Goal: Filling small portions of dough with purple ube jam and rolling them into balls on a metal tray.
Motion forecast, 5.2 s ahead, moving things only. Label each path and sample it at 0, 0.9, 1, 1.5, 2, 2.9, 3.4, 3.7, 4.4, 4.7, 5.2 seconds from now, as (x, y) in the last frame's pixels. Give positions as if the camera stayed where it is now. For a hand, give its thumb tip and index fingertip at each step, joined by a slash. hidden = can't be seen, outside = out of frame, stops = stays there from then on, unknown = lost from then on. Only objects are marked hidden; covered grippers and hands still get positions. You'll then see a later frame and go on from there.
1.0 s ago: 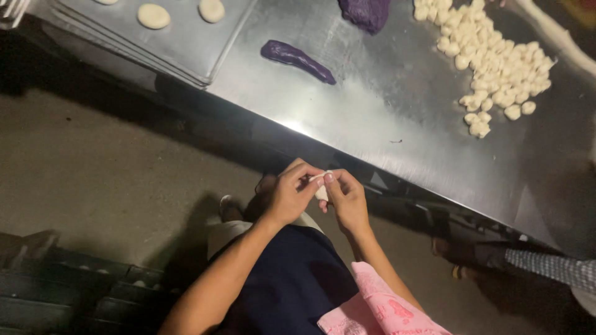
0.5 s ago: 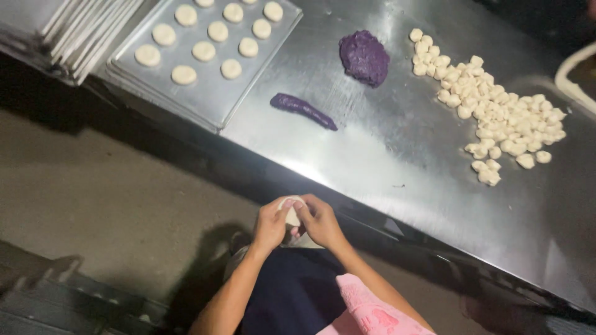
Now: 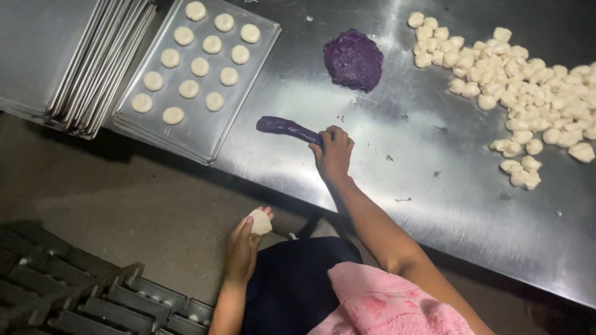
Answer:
small white dough piece: (260, 221) (257, 154) (266, 155) (274, 162) (325, 195) (348, 202) (347, 197) (340, 201) (339, 189) (339, 186) (340, 180)
small dab of purple ube jam: (320, 140) (294, 154) (270, 154) (277, 166) (325, 196) hidden hidden hidden hidden hidden hidden
left hand: (248, 218)/(260, 209) (256, 151)/(270, 147) (259, 149)/(277, 148) (278, 169)/(292, 156) (320, 197)/(337, 181) (340, 207)/(345, 193) (349, 192)/(351, 189) (337, 198)/(341, 197) (331, 186)/(334, 180) (315, 193)/(322, 181) (338, 189)/(331, 178)
right hand: (310, 148)/(320, 135) (289, 161)/(303, 144) (266, 161)/(278, 146) (275, 176)/(280, 156) (328, 198)/(338, 191) (355, 208)/(362, 198) (357, 197)/(354, 191) (343, 199)/(346, 197) (350, 187)/(351, 181) (339, 154)/(353, 136) (363, 158)/(362, 151)

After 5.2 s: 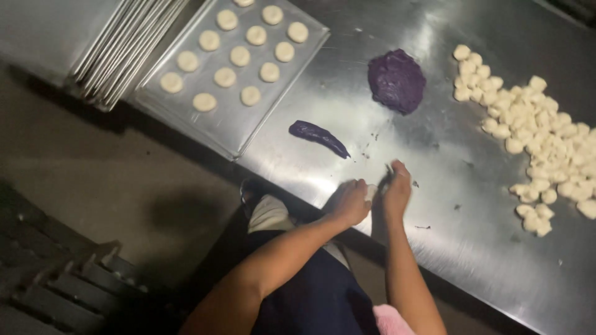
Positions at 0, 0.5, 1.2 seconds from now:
small white dough piece: (371, 193) (314, 162) (231, 118)
left hand: (367, 202)/(362, 191) (314, 221)/(322, 211) (168, 150)/(173, 144)
right hand: (396, 174)/(393, 167) (340, 193)/(339, 185) (235, 114)/(243, 107)

